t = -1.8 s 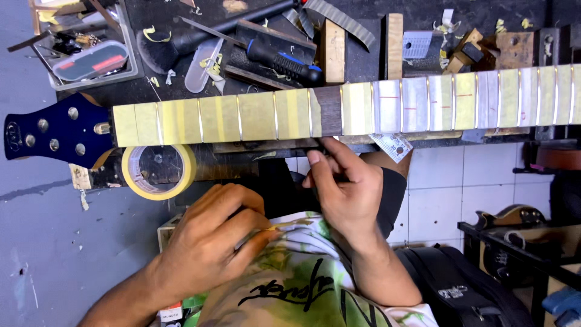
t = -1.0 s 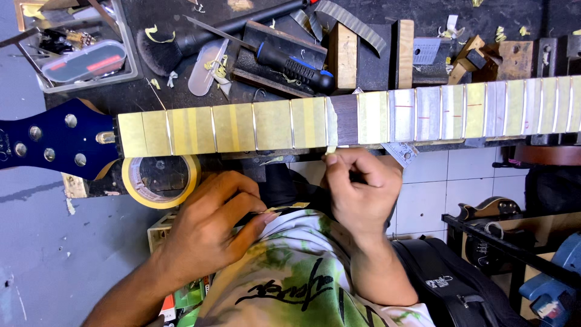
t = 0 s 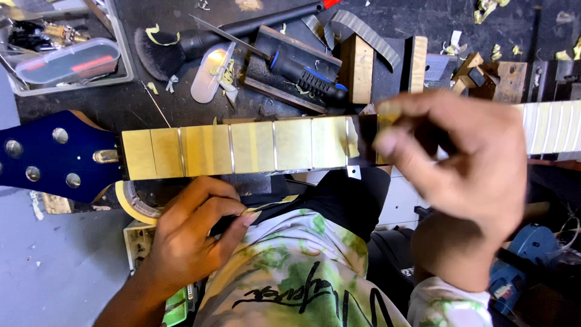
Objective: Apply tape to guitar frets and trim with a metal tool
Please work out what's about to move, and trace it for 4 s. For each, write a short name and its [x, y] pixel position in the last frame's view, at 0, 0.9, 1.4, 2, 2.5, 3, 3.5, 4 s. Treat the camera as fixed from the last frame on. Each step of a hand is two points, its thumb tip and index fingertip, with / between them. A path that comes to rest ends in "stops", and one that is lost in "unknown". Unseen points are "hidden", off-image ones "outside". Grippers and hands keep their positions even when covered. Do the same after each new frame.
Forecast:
yellow masking tape strip: [272, 204] [288, 219] [339, 227] [359, 230] [369, 208] [404, 218] [398, 204] [392, 215]
narrow masking tape scrap: [353, 141] [493, 65] [524, 89] hidden hidden hidden hidden hidden
left hand: [249, 215]/[240, 210] [266, 231]/[256, 226] [319, 234]/[309, 232] [329, 239]/[328, 233] [331, 218]/[329, 223] [365, 240]/[374, 234] [358, 233]/[364, 220] [363, 238]/[360, 234]
right hand: [383, 139]/[379, 121] [528, 51]/[504, 86] [528, 99]/[550, 85] [540, 24]/[548, 60] [420, 213]/[436, 170] [404, 211]/[430, 175] [378, 232]/[380, 231] [385, 238]/[392, 239]

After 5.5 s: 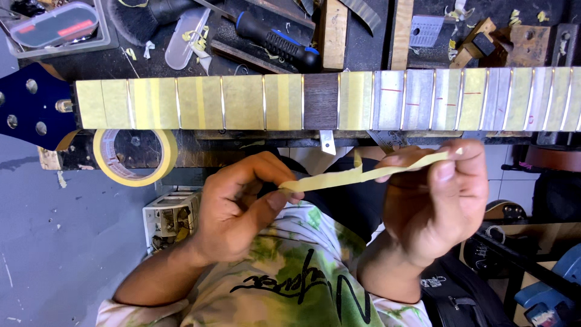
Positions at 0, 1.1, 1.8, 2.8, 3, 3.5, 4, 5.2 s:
yellow masking tape strip: [325, 181] [259, 174] [270, 178] [261, 177] [262, 177] [265, 176] [276, 179] [301, 190]
yellow masking tape offcut: [413, 164] [455, 187] [422, 223] [461, 213] [425, 212] [411, 205] [441, 205] hidden
left hand: [289, 191]/[295, 191] [235, 186]/[242, 184] [249, 185]/[252, 180] [245, 180]/[252, 182] [247, 181]/[253, 182] [251, 179]/[255, 182] [258, 182]/[264, 182] [273, 186]/[277, 183]
right hand: [444, 166]/[446, 157] [466, 187]/[473, 141] [493, 223]/[466, 190] [434, 209]/[463, 215] [423, 215]/[410, 205] [420, 231]/[399, 190] [431, 206]/[437, 197] [484, 94]/[478, 131]

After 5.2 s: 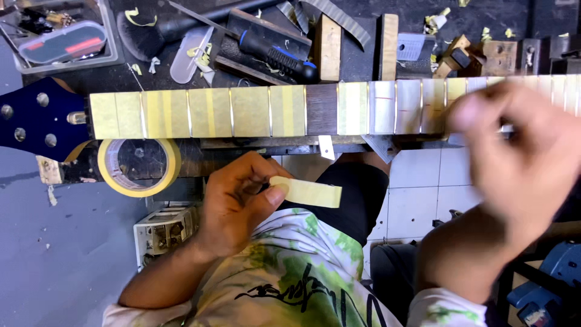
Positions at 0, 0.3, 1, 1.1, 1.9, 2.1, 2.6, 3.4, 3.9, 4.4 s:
yellow masking tape strip: [307, 192] [320, 186] [326, 138] [331, 161] [317, 112] [317, 114] [318, 112] [318, 111] [314, 113] [312, 114]
left hand: [281, 188]/[284, 186] [294, 181]/[297, 181] [328, 137]/[320, 137] [331, 154]/[324, 147] [320, 80]/[303, 81] [319, 81]/[305, 83] [320, 78]/[306, 81] [320, 76]/[304, 82] [318, 77]/[291, 81] [313, 79]/[292, 84]
right hand: [464, 101]/[461, 134] [337, 207]/[336, 188] [359, 158]/[348, 155] [342, 175]/[343, 143] [310, 144]/[304, 160] [309, 144]/[304, 161] [308, 142]/[303, 162] [309, 143]/[303, 162] [306, 148]/[302, 163] [306, 148]/[302, 161]

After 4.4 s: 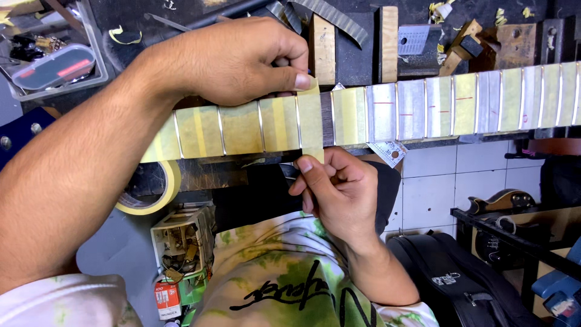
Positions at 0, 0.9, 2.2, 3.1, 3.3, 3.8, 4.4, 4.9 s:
yellow masking tape roll: [147, 185] [147, 185] [147, 185] [126, 193] [130, 188] [133, 190] [310, 212] [297, 211]
yellow masking tape strip: [310, 122] [313, 127] [316, 132] [307, 125] stops
left hand: [309, 86]/[287, 93] [338, 107]/[280, 96] [306, 150]/[312, 112] [159, 202]/[142, 205] [197, 197]/[155, 196] [179, 192]/[158, 192] [291, 268]/[268, 240] [274, 213]/[275, 209]
right hand: [305, 160]/[303, 173] [326, 197]/[330, 216] [369, 218]/[362, 226] [373, 211]/[370, 221] [349, 216]/[348, 223] [313, 231]/[313, 235] [305, 247]/[302, 230] [309, 236]/[304, 226]

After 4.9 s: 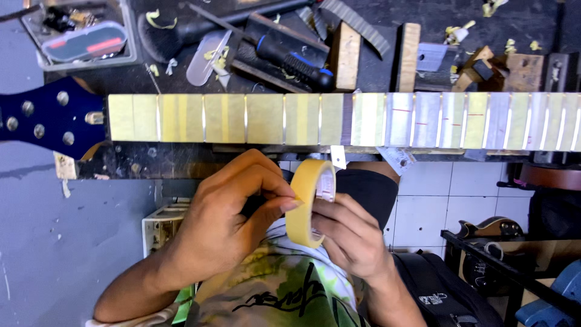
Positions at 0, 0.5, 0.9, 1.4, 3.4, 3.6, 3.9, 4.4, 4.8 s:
yellow masking tape roll: [310, 203] [315, 228] [346, 214] [350, 212] [349, 209] [346, 210] [344, 211] [347, 212] [345, 216]
left hand: [293, 199]/[291, 197] [306, 151]/[299, 159] [341, 70]/[331, 82] [338, 72]/[326, 81] unknown
right hand: [316, 232]/[311, 222] [305, 272]/[307, 253] [325, 252]/[317, 236] [339, 259]/[330, 242] [327, 249]/[323, 232] [331, 247]/[324, 236] [329, 249]/[324, 235] [335, 251]/[326, 238] [333, 257]/[326, 240]

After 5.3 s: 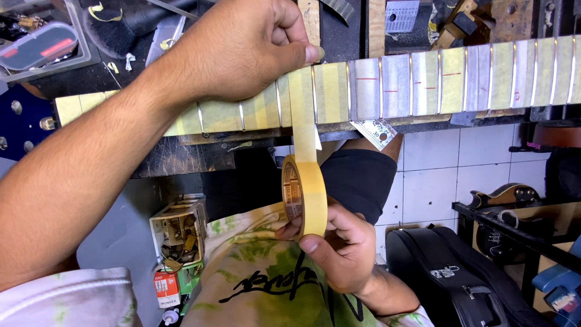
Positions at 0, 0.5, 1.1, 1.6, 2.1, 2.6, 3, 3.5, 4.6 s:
yellow masking tape roll: [304, 198] [304, 199] [305, 188] [302, 181] [300, 174] [296, 179] [300, 180] [303, 179] [302, 175]
thin metal cutter blade: [318, 139] [318, 139] [318, 139] [318, 139] [318, 139] [318, 139] [318, 139] [318, 139] [331, 156]
left hand: [320, 54]/[294, 65] [319, 53]/[294, 65] [318, 67]/[293, 36] [320, 55]/[269, 71] unknown
right hand: [303, 237]/[297, 225] [305, 234]/[296, 223] [302, 225]/[298, 215] [299, 218]/[295, 207] [296, 208]/[291, 199] [295, 211]/[292, 202] [297, 212]/[290, 209] [349, 177]/[334, 175] [363, 158]/[368, 154]

